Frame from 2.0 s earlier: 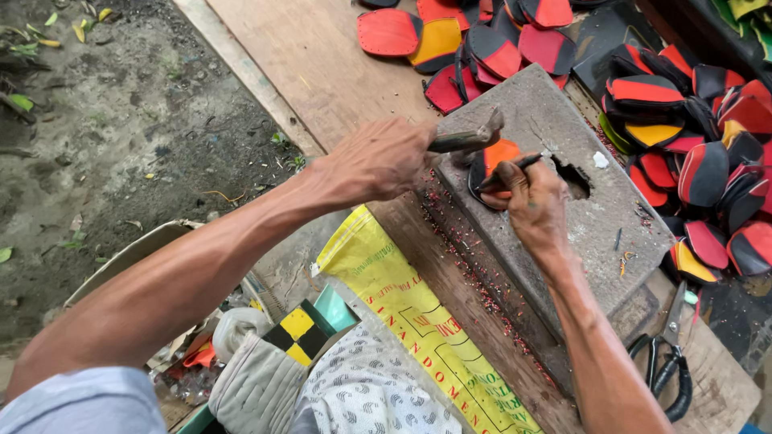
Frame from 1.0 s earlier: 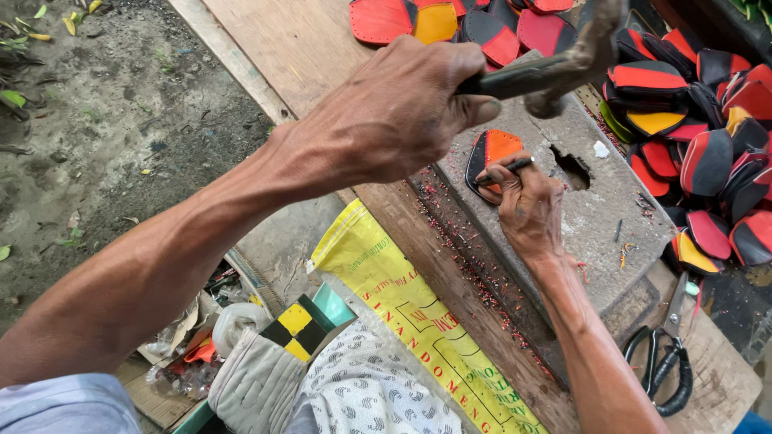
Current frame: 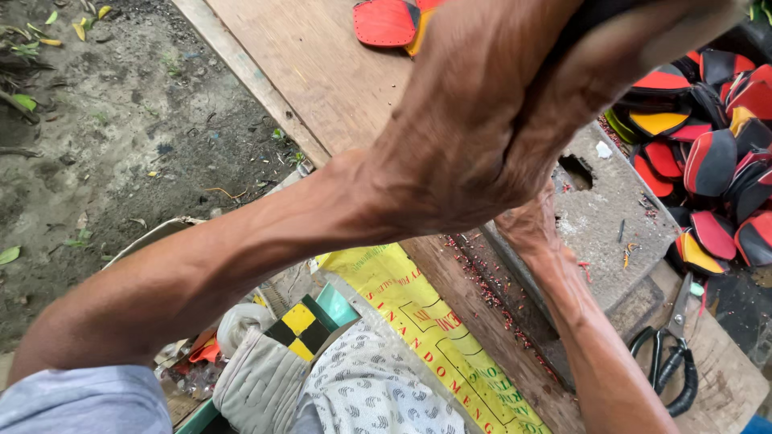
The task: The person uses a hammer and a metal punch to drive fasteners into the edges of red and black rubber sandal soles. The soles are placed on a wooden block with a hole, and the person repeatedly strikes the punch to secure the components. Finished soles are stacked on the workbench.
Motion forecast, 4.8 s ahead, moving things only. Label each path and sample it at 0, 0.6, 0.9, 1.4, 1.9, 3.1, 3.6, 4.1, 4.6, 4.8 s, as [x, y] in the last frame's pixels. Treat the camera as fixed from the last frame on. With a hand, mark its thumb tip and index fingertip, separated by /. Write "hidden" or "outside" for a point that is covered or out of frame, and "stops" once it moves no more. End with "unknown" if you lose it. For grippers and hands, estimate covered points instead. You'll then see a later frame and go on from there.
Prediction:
metal claw hammer: [603, 18] [472, 120] [447, 152] [482, 130] [454, 114] [488, 95] [506, 141] [519, 132] [459, 156] [454, 148]
thin metal punch: [513, 163] [520, 158] [526, 156] [525, 172] [513, 172] [501, 172] [498, 173] [504, 160] [518, 170] [514, 174]
orange and black sole piece: [496, 173] [492, 168] [490, 173] [499, 169] [494, 166] [494, 165] [482, 185] [492, 174] [498, 174] [497, 171]
left hand: [596, 73]/[611, 51] [465, 141]/[432, 141] [430, 165]/[415, 157] [464, 133]/[444, 135] [451, 129]/[420, 134] [467, 119]/[443, 127] [501, 154]/[461, 150] [479, 157]/[462, 150] [421, 167]/[416, 165] [439, 161]/[421, 159]
right hand: [491, 183]/[491, 171] [503, 148]/[501, 164] [521, 149]/[511, 158] [514, 166]/[510, 171] [500, 167]/[496, 174] [482, 169]/[487, 177] [490, 171]/[483, 165] [491, 164]/[492, 166] [506, 165]/[504, 174] [506, 168]/[502, 175]

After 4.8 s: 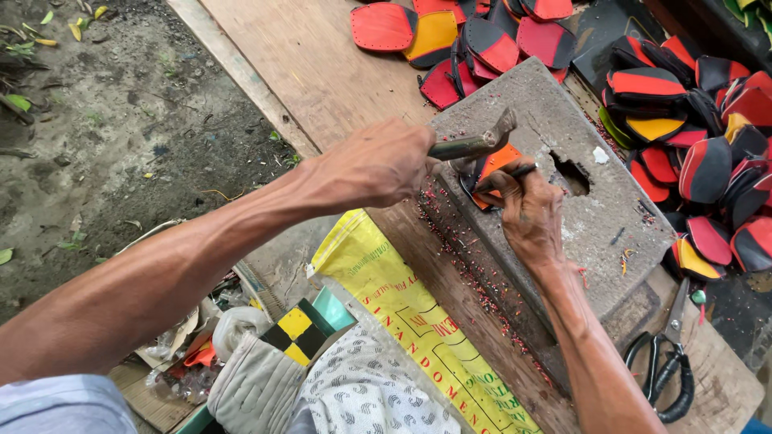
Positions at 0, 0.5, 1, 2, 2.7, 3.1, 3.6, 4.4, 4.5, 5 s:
metal claw hammer: [449, 149] [470, 115] [532, 127] [412, 139] [370, 146] stops
thin metal punch: [509, 176] [504, 172] [505, 184] [543, 167] hidden hidden [573, 235] [603, 260] [608, 270] [610, 273]
orange and black sole piece: [492, 172] [489, 168] [503, 176] [507, 173] [507, 173] [518, 193] [507, 237] [538, 257] [544, 249] [542, 246]
left hand: [433, 163]/[414, 160] [467, 140]/[434, 131] [496, 170]/[462, 161] [412, 160]/[396, 158] [459, 156]/[465, 125] [463, 173]/[466, 154] [502, 229]/[506, 220] [509, 257]/[517, 237] [514, 262]/[522, 237] [547, 259]/[545, 242]
right hand: [501, 169]/[497, 176] [491, 169]/[491, 178] [491, 181]/[492, 183] [532, 154]/[523, 164] [471, 241]/[515, 188] [491, 238]/[531, 163] [605, 222]/[533, 214] [580, 260]/[597, 248] [582, 263]/[595, 254] [578, 269]/[585, 259]

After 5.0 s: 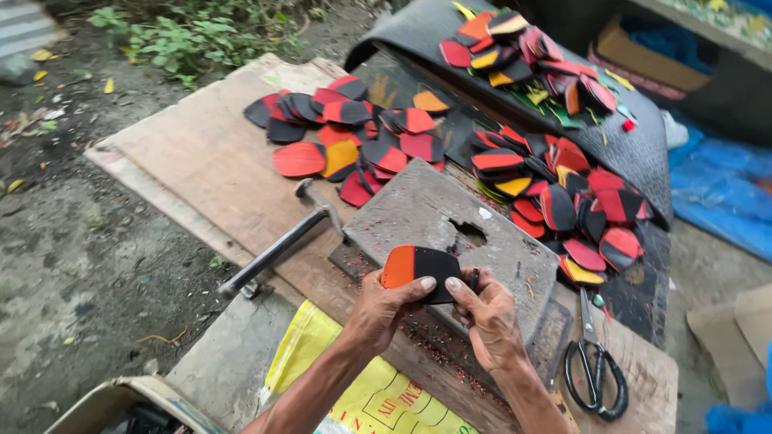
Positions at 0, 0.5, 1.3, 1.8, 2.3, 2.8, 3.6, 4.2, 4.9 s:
thin metal punch: [474, 282] [492, 274] hidden hidden hidden hidden hidden hidden [500, 274]
orange and black sole piece: [421, 274] [459, 262] [450, 251] [441, 256] [441, 257] [440, 258] [443, 246] [427, 251] [454, 269]
black-handled scissors: [591, 356] [591, 356] [583, 368] [514, 346] [471, 331] [472, 331] [503, 318] [556, 356] [554, 293]
left hand: [427, 282]/[425, 272] [443, 270]/[455, 243] [460, 245]/[455, 234] [453, 249]/[449, 239] [456, 252]/[453, 242] [454, 252]/[451, 245] [430, 230]/[441, 230] [432, 246]/[430, 233] [448, 254]/[446, 253]
right hand: [453, 285]/[457, 278] [492, 275]/[483, 277] [574, 399]/[576, 381] [488, 376]/[490, 374] [452, 369]/[458, 387] [456, 367]/[457, 379] [479, 346]/[490, 352] [545, 383]/[575, 374] [471, 274]/[494, 248]

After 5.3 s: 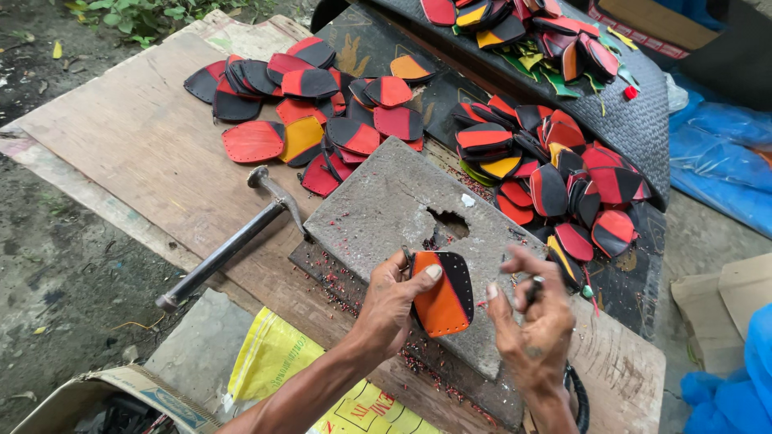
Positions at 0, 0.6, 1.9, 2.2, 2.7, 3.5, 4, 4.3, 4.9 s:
thin metal punch: [531, 291] [490, 291] [498, 281] [495, 283] [485, 291] [495, 279] [495, 291] [478, 274] [456, 277]
orange and black sole piece: [443, 293] [438, 295] [444, 296] [438, 297] [431, 305] [442, 297] [461, 253] [407, 250] [396, 251]
left hand: [437, 270]/[433, 262] [445, 281]/[440, 263] [452, 284]/[444, 260] [450, 285]/[443, 267] [448, 280]/[440, 271] [417, 255]/[433, 252] [424, 270]/[402, 250] [401, 240]/[401, 216] [402, 260]/[389, 209]
right hand: [487, 288]/[510, 245] [462, 294]/[459, 271] [472, 293]/[472, 272] [465, 296]/[464, 275] [455, 300]/[454, 283] [470, 279]/[474, 273] [491, 275]/[501, 271] [472, 272]/[467, 268] [429, 283]/[431, 275]

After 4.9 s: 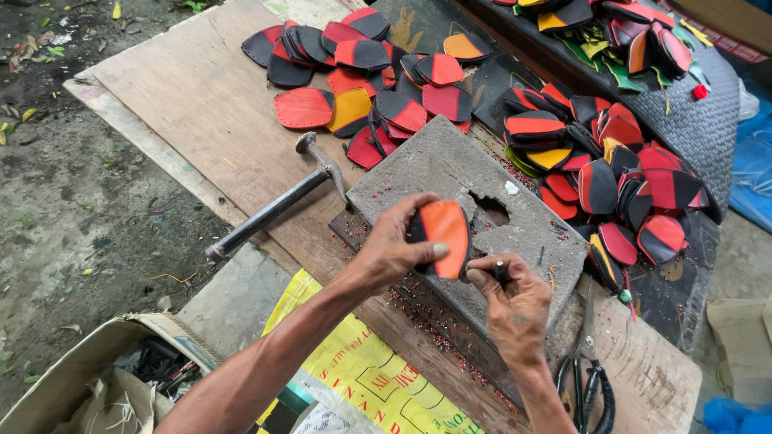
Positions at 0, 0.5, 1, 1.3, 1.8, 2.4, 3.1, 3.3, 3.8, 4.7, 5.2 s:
metal claw hammer: [280, 205] [280, 205] [280, 205] [280, 205] [280, 205] [280, 205] [280, 205] [280, 205] [280, 205] [285, 201] [298, 181]
thin metal punch: [499, 272] [508, 249] [436, 217] [439, 214] [438, 220] [422, 219] [417, 211] [417, 215] [413, 214] stops
orange and black sole piece: [440, 239] [419, 228] [415, 220] [413, 216] [412, 209] [411, 208] [401, 207] stops
left hand: [447, 248]/[438, 197] [408, 231]/[417, 189] [400, 220]/[413, 205] [382, 235]/[409, 208] [384, 232]/[409, 205] [382, 227]/[408, 202] [352, 205]/[355, 189] [379, 220]/[385, 199] [367, 206]/[369, 189] [301, 205]/[286, 190] [310, 190]/[293, 199]
right hand: [470, 274]/[474, 267] [502, 242]/[487, 243] [420, 219]/[423, 218] [429, 213]/[434, 213] [434, 216]/[433, 217] [412, 218]/[415, 219] [407, 206]/[410, 213] [407, 208]/[412, 216] [402, 209]/[406, 217] stops

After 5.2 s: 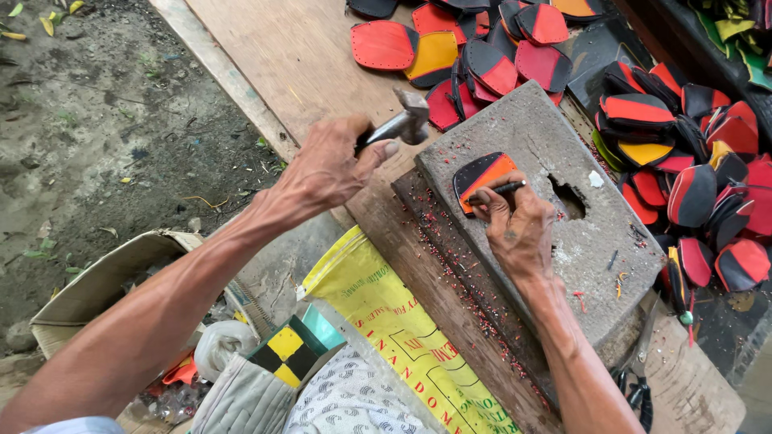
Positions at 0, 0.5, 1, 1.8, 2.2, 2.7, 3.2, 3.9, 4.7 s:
metal claw hammer: [380, 133] [412, 159] [432, 165] [562, 152] [699, 43] [463, 179] [458, 145] [468, 129] [550, 138]
orange and black sole piece: [485, 181] [488, 181] [491, 181] hidden hidden [494, 190] [495, 184] [491, 183] [500, 188]
left hand: [394, 146]/[370, 152] [423, 175]/[397, 169] [443, 184]/[412, 177] [532, 183]/[494, 176] [607, 123]/[598, 88] [445, 191]/[438, 173] [445, 162]/[421, 165] [460, 150]/[429, 142] [529, 162]/[488, 143]
right hand: [484, 185]/[487, 193] [489, 183]/[489, 193] [487, 184]/[491, 194] [499, 198]/[505, 208] [480, 192]/[486, 182] [500, 182]/[506, 196] [502, 193]/[497, 198] [496, 193]/[493, 198] [484, 192]/[489, 197]

